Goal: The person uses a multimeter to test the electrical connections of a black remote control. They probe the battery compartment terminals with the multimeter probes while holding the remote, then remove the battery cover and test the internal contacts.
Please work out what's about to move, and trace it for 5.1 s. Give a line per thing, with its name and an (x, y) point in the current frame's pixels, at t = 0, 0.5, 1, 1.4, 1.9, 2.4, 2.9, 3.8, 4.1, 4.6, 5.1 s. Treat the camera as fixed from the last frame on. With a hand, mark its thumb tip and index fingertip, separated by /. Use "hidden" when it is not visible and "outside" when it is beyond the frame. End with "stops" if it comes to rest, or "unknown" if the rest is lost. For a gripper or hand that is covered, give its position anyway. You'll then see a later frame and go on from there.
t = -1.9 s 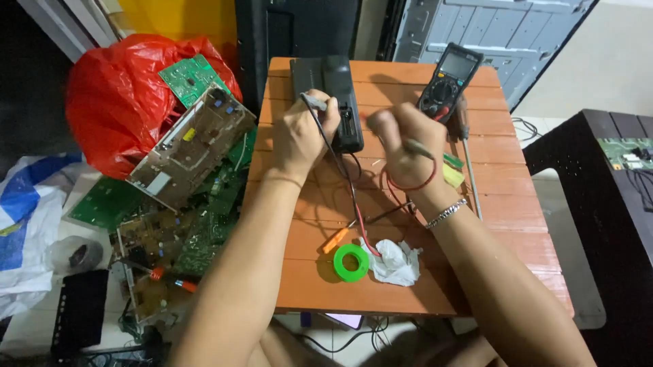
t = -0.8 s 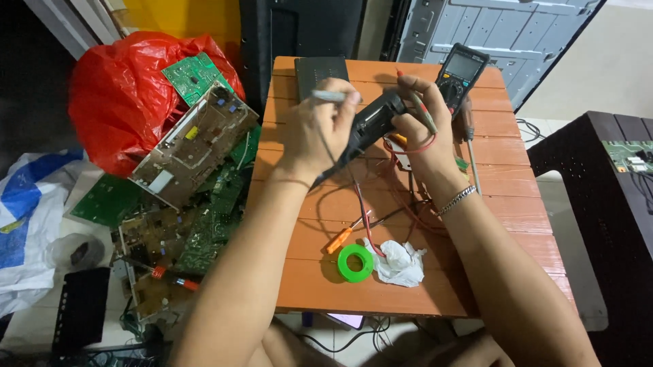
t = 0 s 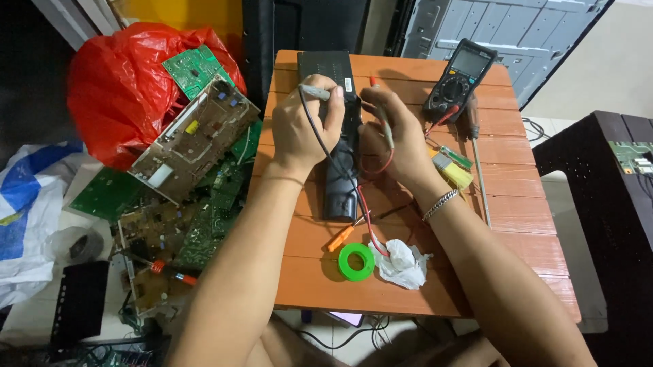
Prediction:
multimeter probe with red tip and lead: (383, 117) (380, 133) (378, 138) (378, 141) (371, 141) (372, 142) (371, 143) (376, 140) (376, 142) (377, 142) (389, 146)
gray multimeter probe with black lead: (316, 92) (321, 98) (325, 97) (328, 98) (349, 126) (340, 149) (340, 148) (334, 148) (336, 148) (334, 149) (331, 149)
left hand: (342, 86)/(339, 94) (341, 92)/(337, 102) (340, 92)/(336, 101) (342, 93)/(336, 102) (350, 119)/(345, 106) (340, 134)/(344, 117) stops
right hand: (361, 128)/(364, 88) (360, 124)/(360, 114) (363, 128)/(361, 117) (364, 129)/(361, 120) (358, 134)/(361, 123) (359, 136)/(360, 123) (359, 135)/(360, 124) (360, 133)/(360, 119) (361, 134)/(358, 124) stops

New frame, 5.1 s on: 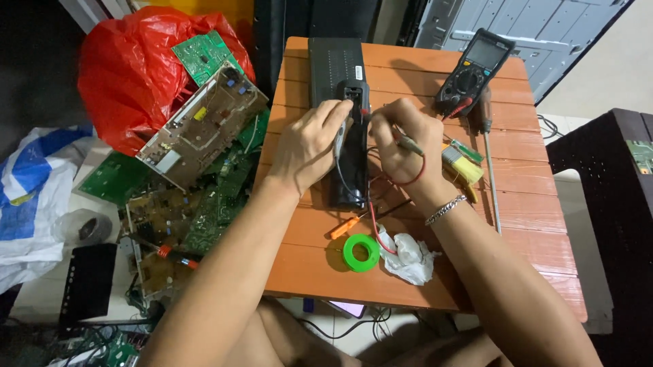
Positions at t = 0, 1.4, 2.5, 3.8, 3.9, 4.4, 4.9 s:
black remote control: (352, 147) (347, 104) (343, 99) (361, 91) (362, 92) (358, 89) (354, 87)
multimeter probe with red tip and lead: (400, 137) (400, 114) stops
gray multimeter probe with black lead: (341, 136) (406, 98) stops
green-handled screwdriver: hidden hidden hidden (451, 86) (453, 87) (436, 94) (412, 103)
left hand: (349, 120)/(355, 105) (379, 86)/(369, 82) (364, 94)/(352, 80) (388, 102)/(366, 76) (390, 101)/(365, 77) (389, 98)/(362, 73) (378, 99)/(353, 74)
right hand: (377, 115)/(373, 115) (439, 107)/(432, 78) (442, 131)/(452, 137) (446, 73)/(451, 88) (446, 73)/(449, 89) (432, 79)/(427, 85) (406, 106)/(407, 103)

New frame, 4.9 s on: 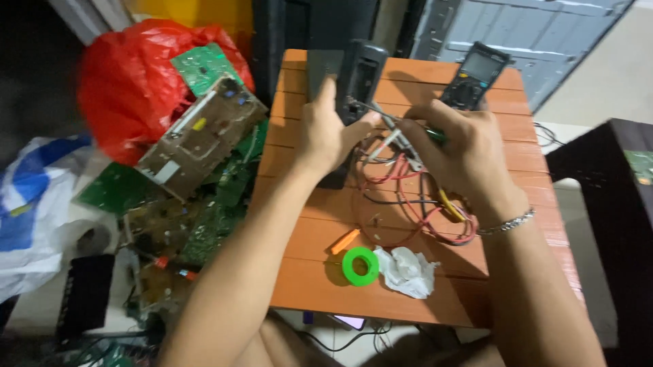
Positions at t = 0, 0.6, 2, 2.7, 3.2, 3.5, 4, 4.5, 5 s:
black remote control: (353, 104) (349, 99) (343, 102) (345, 101) (338, 103) (342, 106) (340, 104) (346, 102) (347, 103)
green-handled screwdriver: (410, 124) (398, 125) (401, 122) (396, 127) (366, 128) (373, 129) (383, 128) (386, 131) (386, 125)
left hand: (377, 116)/(352, 90) (369, 107)/(346, 81) (363, 108)/(342, 81) (361, 113)/(344, 86) (357, 103)/(333, 84) (358, 107)/(336, 84) (355, 105)/(336, 80) (361, 110)/(340, 81) (373, 111)/(345, 84)
right hand: (404, 125)/(405, 121) (402, 120)/(398, 136) (395, 121)/(398, 121) (387, 129)/(389, 125) (361, 144)/(368, 134) (366, 144)/(374, 127) (380, 134)/(379, 126) (385, 134)/(383, 127) (391, 126)/(387, 128)

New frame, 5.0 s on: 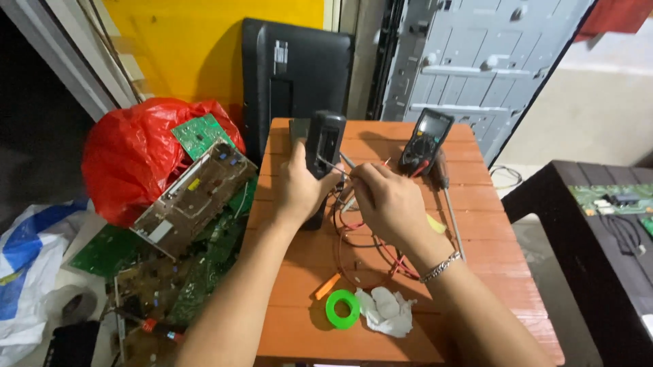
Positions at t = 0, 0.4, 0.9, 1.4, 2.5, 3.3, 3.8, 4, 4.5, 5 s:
black remote control: (320, 161) (324, 161) (319, 167) (308, 162) (328, 169) stops
gray multimeter probe with black lead: (348, 162) (348, 162) (348, 162) (348, 162) (414, 159) (398, 169) (407, 173) (384, 173) (403, 173) (375, 188)
green-handled screwdriver: (353, 177) (359, 172) (411, 171) hidden hidden (427, 199) stops
left hand: (342, 166)/(318, 146) (345, 168)/(322, 149) (315, 147)/(321, 152) (288, 143)/(313, 152) (324, 157)/(332, 154) (342, 174)/(346, 155) (336, 171)/(334, 155) (338, 172)/(339, 158) (337, 173)/(338, 157) (340, 173)/(333, 149)
right hand: (356, 178)/(353, 180) (361, 176)/(359, 175) (420, 170)/(416, 167) (373, 189)/(387, 190) (424, 130)/(421, 131) (359, 165)/(355, 155) (368, 163)/(366, 150) (352, 169)/(350, 156) (362, 161)/(360, 146) (347, 177)/(345, 165)

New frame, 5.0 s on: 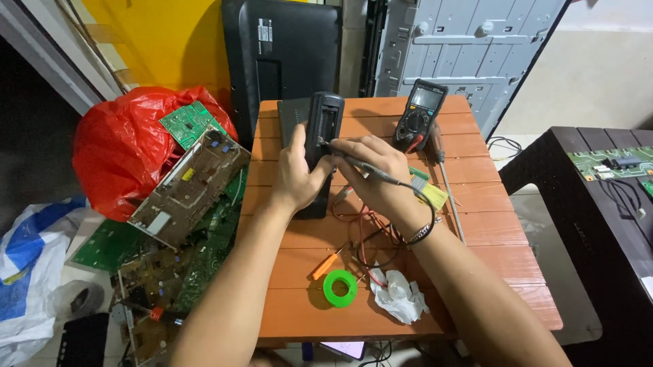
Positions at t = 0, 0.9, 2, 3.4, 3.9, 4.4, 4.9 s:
black remote control: (320, 151) (337, 164) (279, 121) (261, 135) (265, 128) stops
gray multimeter probe with black lead: (365, 166) (373, 155) stops
green-handled screwdriver: (418, 173) hidden hidden (358, 170) (356, 172) (351, 175) (349, 175)
left hand: (329, 153)/(321, 129) (353, 180)/(336, 156) (256, 118)/(287, 106) (235, 116)/(261, 126) (248, 120)/(272, 117) (241, 118)/(272, 116) (240, 126)/(265, 126)
right hand: (336, 156)/(333, 145) (394, 119)/(377, 111) (394, 159)/(401, 160) (359, 175)/(351, 168) (360, 175)/(352, 167) (353, 179)/(343, 173) (354, 180)/(346, 174)

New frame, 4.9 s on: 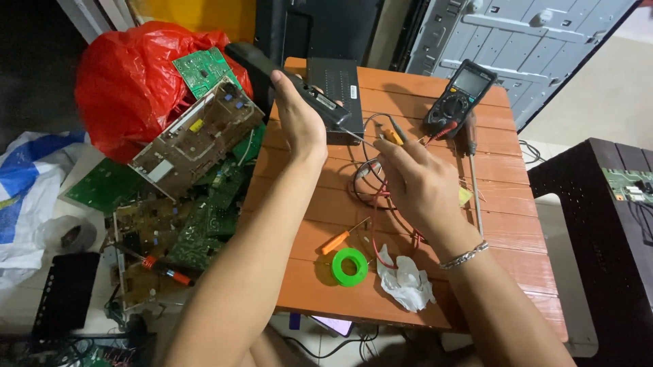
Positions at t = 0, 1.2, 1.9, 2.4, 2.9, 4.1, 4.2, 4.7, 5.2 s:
black remote control: (291, 87) (313, 67) (356, 78) (347, 76) (365, 88) (336, 110) (335, 109) (313, 118) (314, 106)
green-handled screwdriver: (380, 150) (388, 130) (415, 137) (435, 129) (427, 121) (370, 179) (369, 184) (366, 191) (445, 125)
left hand: (266, 77)/(291, 83) (326, 59)/(318, 69) (382, 86)/(361, 82) (368, 76)/(346, 74) (391, 78)/(391, 73) (311, 77)/(345, 97) (307, 76)/(345, 98) (247, 77)/(298, 95) (292, 65)/(301, 83)
right hand: (385, 157)/(377, 149) (392, 147)/(381, 127) (411, 138)/(397, 130) (432, 131)/(422, 115) (430, 127)/(425, 104) (368, 158)/(375, 136) (363, 158)/(368, 139) (353, 168)/(354, 144) (434, 135)/(448, 113)

